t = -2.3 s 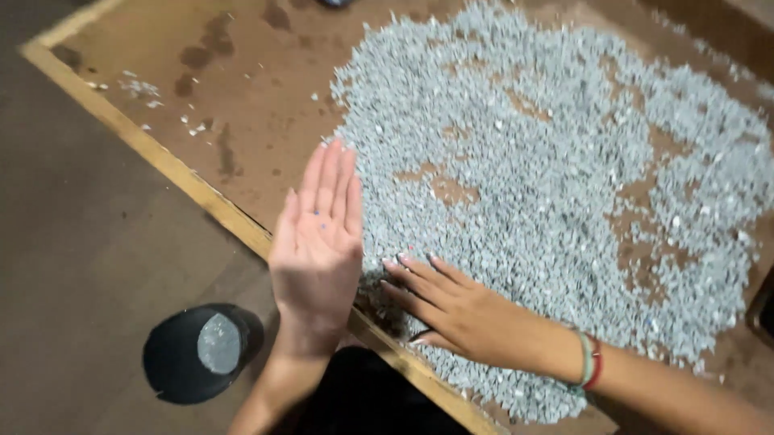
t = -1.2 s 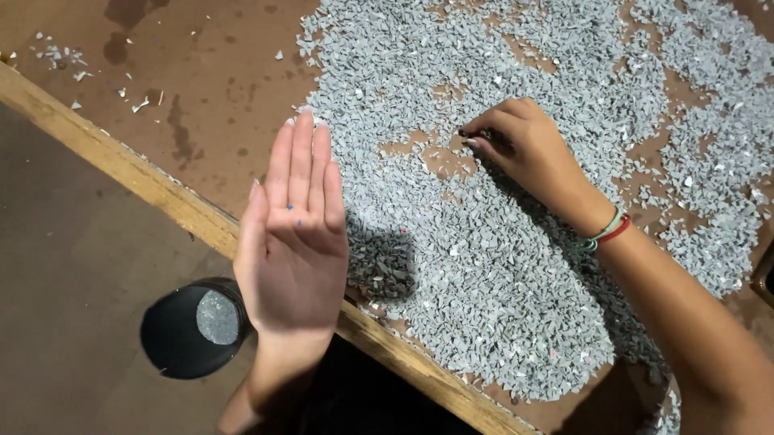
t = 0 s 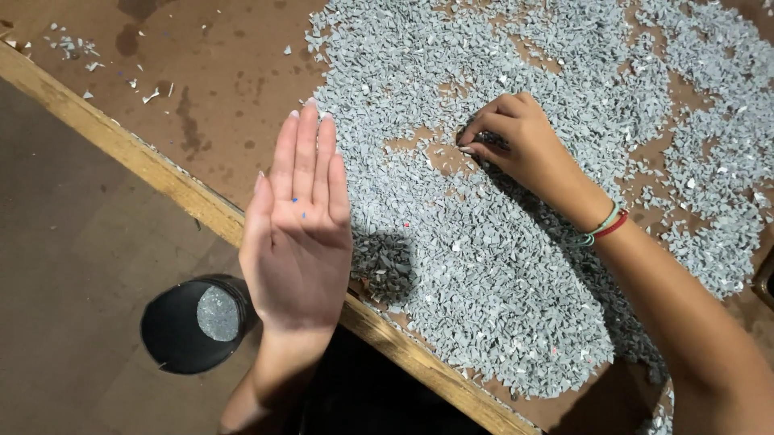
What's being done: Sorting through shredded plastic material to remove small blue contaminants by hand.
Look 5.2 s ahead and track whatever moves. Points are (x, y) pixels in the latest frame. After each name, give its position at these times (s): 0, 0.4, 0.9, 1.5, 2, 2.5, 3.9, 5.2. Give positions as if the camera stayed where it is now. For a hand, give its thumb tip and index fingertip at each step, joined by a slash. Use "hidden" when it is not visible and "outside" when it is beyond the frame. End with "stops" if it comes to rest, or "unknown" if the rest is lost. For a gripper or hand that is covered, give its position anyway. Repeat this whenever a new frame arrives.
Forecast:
small blue plastic bits: (299, 207) (304, 212) (488, 326) (479, 311) (388, 244) (381, 244) (367, 238) (360, 237)
pile of grey shredded plastic: (505, 172) (505, 172) (505, 172) (505, 172) (505, 172) (505, 172) (490, 174) (490, 174)
left hand: (263, 179)/(294, 120) (274, 183)/(308, 127) (445, 330)/(536, 272) (456, 291)/(505, 246) (364, 206)/(408, 168) (358, 207)/(403, 166) (342, 210)/(385, 164) (330, 211)/(374, 160)
right hand: (470, 157)/(466, 139) (472, 151)/(472, 138) (491, 346)/(500, 329) (532, 270)/(546, 245) (507, 184)/(511, 171) (512, 181)/(513, 167) (435, 245)/(464, 170) (477, 183)/(490, 128)

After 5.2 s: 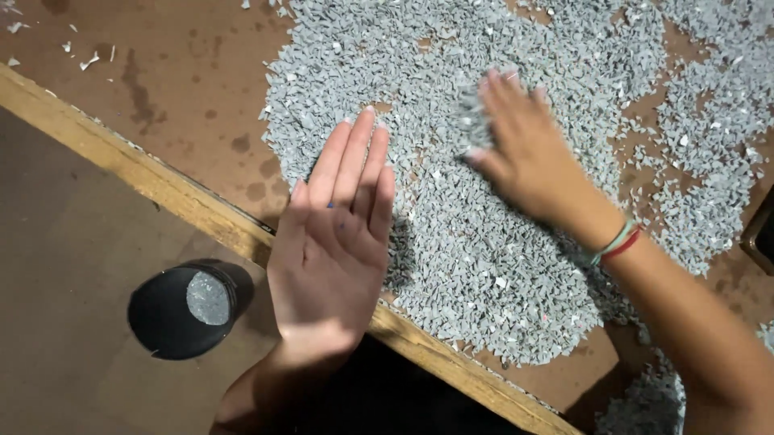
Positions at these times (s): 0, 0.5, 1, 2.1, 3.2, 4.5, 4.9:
pile of grey shredded plastic: (478, 143) (481, 146) (477, 145) (477, 143) (493, 118) stops
right hand: (464, 149)/(477, 87) (401, 275)/(378, 198) (468, 143)/(462, 83) (461, 183)/(448, 126) outside/(432, 426) outside outside

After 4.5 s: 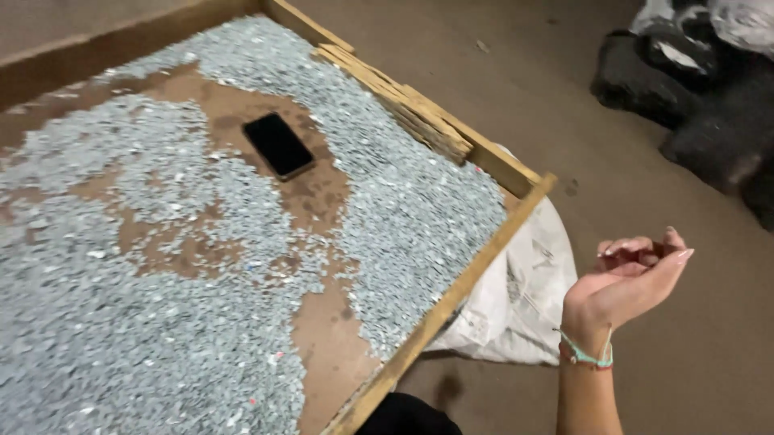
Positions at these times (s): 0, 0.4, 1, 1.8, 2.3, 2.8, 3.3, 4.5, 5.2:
pile of grey shredded plastic: (127, 296) (127, 296) (127, 296) outside (59, 393) (27, 419) stops
right hand: (681, 261)/(663, 239) (356, 416)/(362, 397) outside/(277, 433) outside outside outside outside outside outside

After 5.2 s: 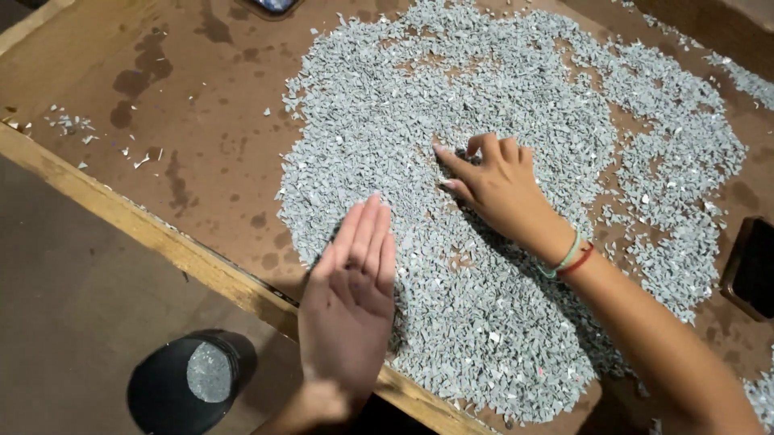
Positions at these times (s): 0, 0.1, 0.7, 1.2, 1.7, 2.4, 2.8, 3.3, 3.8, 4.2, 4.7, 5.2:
small blue plastic bits: (357, 280) (356, 280) (346, 276) (338, 279) (338, 280) (339, 283) (415, 328) (431, 332) (393, 312) (342, 269) (330, 269) (332, 274)
left hand: (335, 252)/(363, 208) (328, 247)/(357, 204) (318, 243)/(349, 198) (308, 246)/(341, 199) (308, 248)/(341, 199) (309, 249)/(343, 201) (392, 280)/(447, 241) (426, 283)/(461, 259) (383, 260)/(421, 228) (314, 235)/(349, 193) (307, 237)/(341, 190) (306, 243)/(320, 192)
right hand: (447, 185)/(436, 147) (445, 184)/(436, 146) (449, 162)/(437, 136) (437, 149)/(435, 135) (436, 150)/(437, 137) (443, 147)/(445, 142) (452, 300)/(452, 278) (468, 326)/(463, 300) (485, 366)/(512, 352) (576, 324)/(550, 295) (585, 376)/(559, 338) (463, 263)/(488, 191)

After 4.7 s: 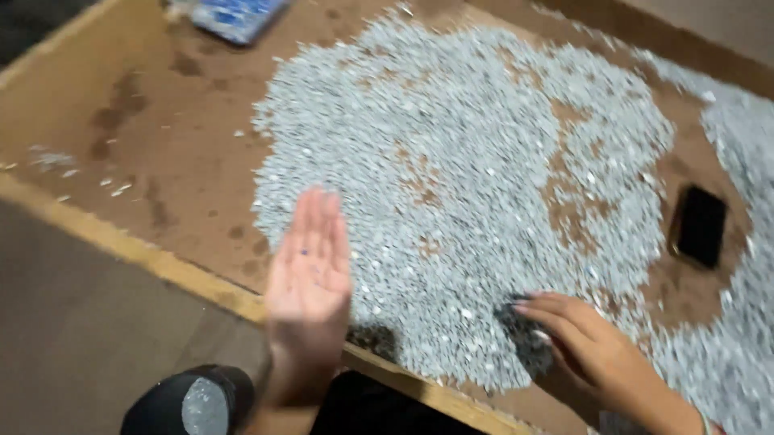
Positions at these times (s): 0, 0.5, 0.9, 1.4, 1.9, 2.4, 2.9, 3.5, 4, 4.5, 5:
pile of grey shredded plastic: (453, 199) (445, 197) (441, 193) (436, 199) (445, 197) stops
left hand: (283, 239)/(311, 194) (283, 244)/(292, 198) (277, 243)/(283, 198) (281, 245)/(286, 204) stops
right hand: (547, 336)/(521, 306) (426, 248)/(444, 184) (455, 222)/(463, 162) (506, 172)/(516, 137) (433, 323)/(403, 254) (432, 343)/(390, 302) (440, 264)/(425, 256) (481, 223)/(454, 202) (455, 206)/(452, 196) (451, 209)/(447, 196) (449, 209)/(445, 196)

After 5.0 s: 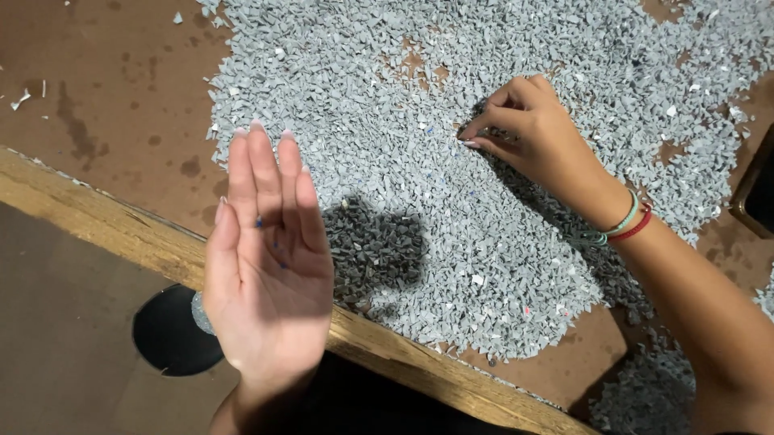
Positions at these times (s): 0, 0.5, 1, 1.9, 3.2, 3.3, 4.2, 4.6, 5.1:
small blue plastic bits: (272, 243) (272, 245) (271, 247) (281, 248) (267, 216) (262, 215) (253, 224) stops
left hand: (224, 208)/(241, 143) (221, 207)/(240, 145) (221, 210)/(242, 147) (254, 221)/(263, 145) (239, 181)/(263, 119) (225, 184)/(246, 117) (203, 193)/(219, 120) (198, 194)/(215, 121) (193, 194)/(214, 120)
right hand: (474, 150)/(470, 132) (468, 152)/(467, 127) (468, 145)/(469, 127) (475, 142)/(480, 134) (512, 291)/(481, 276) (477, 334)/(438, 288) (508, 114)/(507, 89) (488, 120)/(493, 108) (406, 215)/(395, 136)

